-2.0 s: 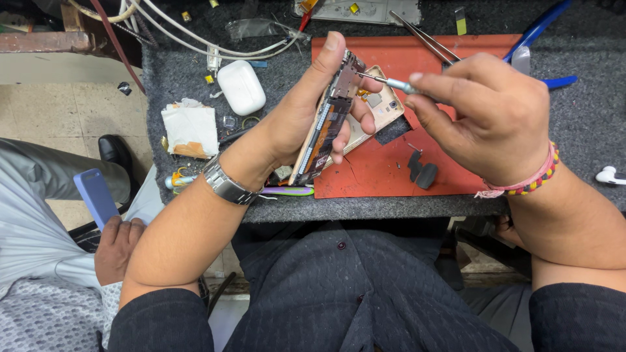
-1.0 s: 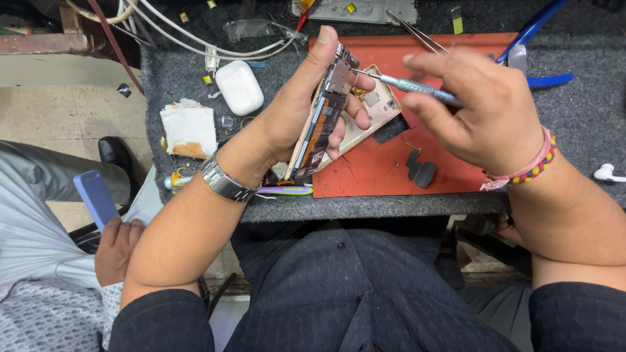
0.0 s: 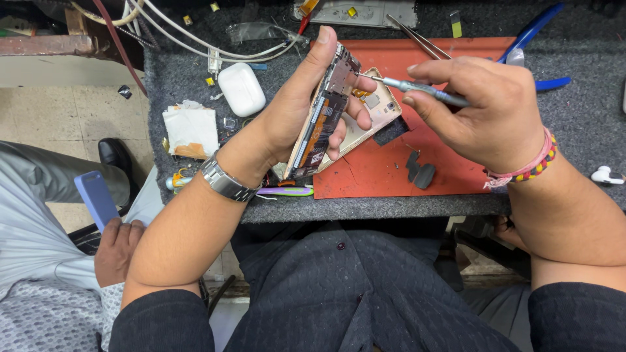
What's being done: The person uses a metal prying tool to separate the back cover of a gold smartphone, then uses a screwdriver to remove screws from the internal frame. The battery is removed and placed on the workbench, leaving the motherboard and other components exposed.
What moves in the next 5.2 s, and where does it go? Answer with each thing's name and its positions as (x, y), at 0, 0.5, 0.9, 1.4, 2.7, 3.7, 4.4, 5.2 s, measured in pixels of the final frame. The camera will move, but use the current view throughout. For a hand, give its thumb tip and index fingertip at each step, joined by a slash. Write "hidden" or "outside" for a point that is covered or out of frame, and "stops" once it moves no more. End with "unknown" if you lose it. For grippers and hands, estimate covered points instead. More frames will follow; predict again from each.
opened gold smartphone: (321, 114) (316, 110) (317, 111) (327, 124) (317, 115) (313, 115) (336, 117) (305, 97)
light blue precision screwdriver: (415, 88) (431, 80) (429, 85) (417, 87) (408, 88) (421, 80) (411, 98) (366, 173)
black and orange phone battery: (320, 130) (311, 127) (312, 127) (324, 137) (313, 131) (310, 128) (306, 121) (300, 112)
metal motherboard cover plate: (342, 70) (337, 68) (337, 71) (347, 87) (338, 75) (337, 73) (335, 64) (331, 52)
left hand: (318, 20)/(372, 91) (301, 11)/(380, 94) (299, 16)/(379, 93) (333, 51)/(379, 86) (316, 31)/(370, 86) (329, 47)/(363, 76) (361, 142)/(352, 66) (302, 25)/(357, 62)
right hand: (409, 97)/(419, 74) (429, 83)/(439, 75) (425, 87)/(437, 79) (419, 96)/(423, 82) (401, 107)/(404, 70) (425, 87)/(421, 65) (408, 106)/(404, 87) (370, 177)/(359, 165)

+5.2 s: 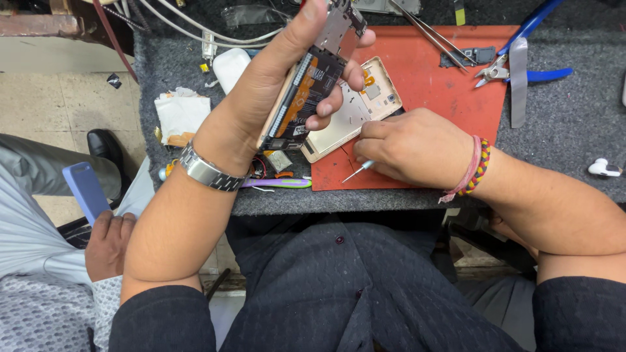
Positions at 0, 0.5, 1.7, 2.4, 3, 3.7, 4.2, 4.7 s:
opened gold smartphone: (309, 78) (324, 84) (369, 137) (355, 124) (349, 125) (359, 132) (359, 132) (340, 111)
light blue precision screwdriver: (370, 163) (420, 115) (420, 133) (424, 125) (412, 126) (402, 135) (399, 140) (426, 92)
black and orange phone battery: (304, 95) (319, 102) hidden (349, 144) (345, 141) (356, 150) (356, 150) (335, 128)
metal motherboard cover plate: (338, 28) (350, 42) (391, 89) (380, 83) (377, 85) (384, 89) (384, 89) (368, 71)
left hand: outside/(364, 42) (318, 4)/(369, 59) (383, 88)/(390, 76) (367, 60)/(400, 106) (361, 63)/(391, 106) (370, 78)/(391, 129) (374, 77)/(391, 127) (346, 44)/(383, 89)
right hand: (374, 167)/(363, 155) (389, 104)/(383, 84) (395, 102)/(399, 51) (405, 95)/(404, 45) (382, 109)/(394, 50) (389, 110)/(396, 53) (392, 112)/(396, 54) (398, 111)/(409, 43)

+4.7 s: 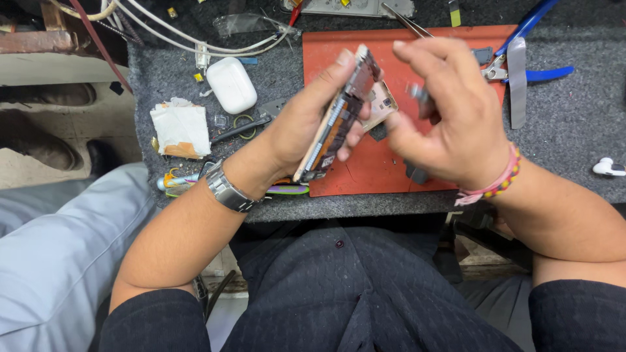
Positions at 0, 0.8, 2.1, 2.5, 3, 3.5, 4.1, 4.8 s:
opened gold smartphone: (336, 115) (328, 105) (325, 106) (324, 105) (323, 104) (323, 104) (323, 103) (316, 96)
light blue precision screwdriver: (420, 96) (402, 94) (397, 96) (391, 94) (392, 95) (395, 94) (396, 95) (404, 93)
black and orange phone battery: (332, 132) (324, 123) hidden hidden hidden hidden hidden (313, 114)
metal motherboard cover plate: (363, 75) (351, 61) hidden hidden hidden hidden hidden (334, 50)
left hand: (340, 50)/(379, 92) (323, 31)/(375, 65) (330, 40)/(358, 60) (329, 40)/(355, 60) (327, 37)/(356, 61) (326, 36)/(357, 61) (325, 33)/(358, 59) (300, 12)/(357, 54)
right hand: (394, 115)/(401, 48) (409, 98)/(416, 89) (402, 109)/(400, 78) (393, 111)/(400, 86) (398, 110)/(396, 80) (395, 107)/(404, 77) (401, 109)/(399, 80) (397, 100)/(405, 82)

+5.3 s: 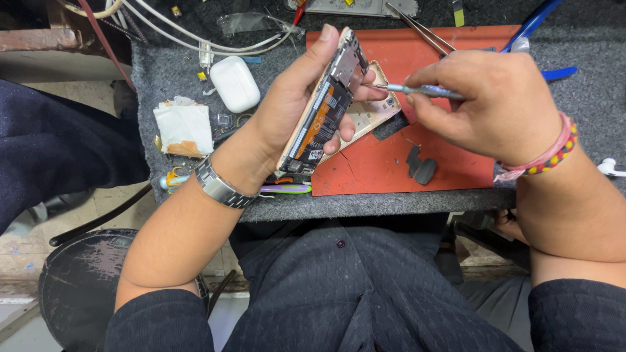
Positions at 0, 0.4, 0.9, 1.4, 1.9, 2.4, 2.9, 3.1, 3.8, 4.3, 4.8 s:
opened gold smartphone: (322, 104) (322, 104) (322, 103) (322, 102) (348, 124) (361, 128) (361, 128) (355, 129) (345, 130) (344, 127) (328, 106)
light blue precision screwdriver: (423, 90) (438, 81) (449, 57) (445, 34) (427, 89) (416, 101) (413, 106) (413, 108) (438, 115) (446, 117) (480, 51)
black and orange phone battery: (317, 120) (317, 121) (316, 120) (316, 120) (342, 140) (359, 145) (360, 146) (352, 146) (339, 148) (339, 144) (326, 124)
metal motherboard cover plate: (349, 62) (350, 62) (352, 62) (353, 63) (377, 87) (384, 86) (383, 87) (383, 87) (384, 94) (390, 94) (364, 63)
left hand: (325, 18)/(376, 78) (328, 21)/(377, 81) (320, 26)/(377, 83) (314, 22)/(380, 84) (348, 56)/(397, 105) (369, 76)/(398, 121) (371, 73)/(398, 119) (373, 74)/(395, 115) (374, 90)/(391, 112) (367, 81)/(392, 111) (330, 48)/(386, 74)
right hand: (413, 102)/(418, 87) (433, 87)/(435, 77) (448, 64)/(451, 42) (462, 46)/(457, 23) (392, 102)/(421, 83) (382, 102)/(412, 91) (385, 103)/(408, 97) (383, 105)/(408, 96) (376, 109)/(423, 103) (379, 107)/(430, 103) (457, 64)/(462, 61)

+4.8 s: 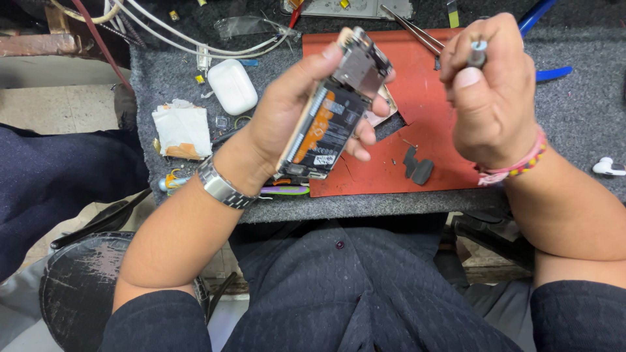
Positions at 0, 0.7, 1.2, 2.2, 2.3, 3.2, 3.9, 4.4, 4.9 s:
opened gold smartphone: (327, 108) (315, 90) (317, 90) (320, 104) (319, 103) (318, 101) (311, 99) (309, 144) (311, 107)
light blue precision screwdriver: (477, 53) (426, 68) (425, 70) (406, 78) (403, 75) (414, 79) (427, 88) (427, 98) (443, 98)
black and orange phone battery: (325, 125) (312, 110) (314, 110) (318, 121) (317, 121) (316, 118) (307, 116) (306, 122) (305, 128)
metal motherboard cover plate: (363, 65) (341, 46) (343, 46) (351, 58) (352, 58) (349, 56) (342, 71) (361, 96) (378, 119)
left hand: (329, 50)/(385, 76) (308, 30)/(355, 53) (311, 30)/(358, 56) (335, 53)/(360, 74) (335, 52)/(360, 75) (333, 47)/(358, 72) (328, 45)/(352, 74) (360, 117)/(359, 99) (315, 47)/(368, 79)
right hand: (454, 66)/(459, 63) (429, 71)/(435, 68) (430, 73)/(434, 70) (413, 91)/(413, 74) (413, 92)/(409, 74) (413, 99)/(415, 63) (419, 96)/(419, 81) (436, 108)/(425, 94) (453, 107)/(439, 91)

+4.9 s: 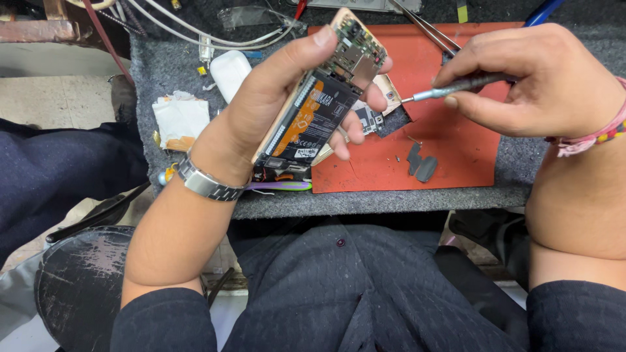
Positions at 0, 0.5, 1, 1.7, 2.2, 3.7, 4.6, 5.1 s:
opened gold smartphone: (318, 96) (345, 104) (347, 105) (346, 108) (347, 115) (329, 84) (365, 99) (364, 97)
light blue precision screwdriver: (452, 89) (430, 98) (414, 113) (409, 112) (412, 103) (460, 37) (461, 42) (461, 42)
black and orange phone battery: (311, 117) (338, 124) (340, 125) (340, 128) (341, 135) (330, 103) (365, 119) (384, 128)
left hand: (324, 32)/(377, 67) (341, 47)/(400, 66) (342, 50)/(398, 71) (343, 56)/(396, 81) (354, 65)/(398, 105) (304, 23)/(359, 58) (384, 102)/(348, 31) (385, 94)/(352, 28)
right hand: (462, 99)/(448, 81) (419, 133)/(398, 103) (400, 145)/(376, 87) (399, 137)/(378, 90) (398, 134)/(385, 96) (471, 48)/(476, 34) (368, 170)/(381, 50) (382, 157)/(392, 49)

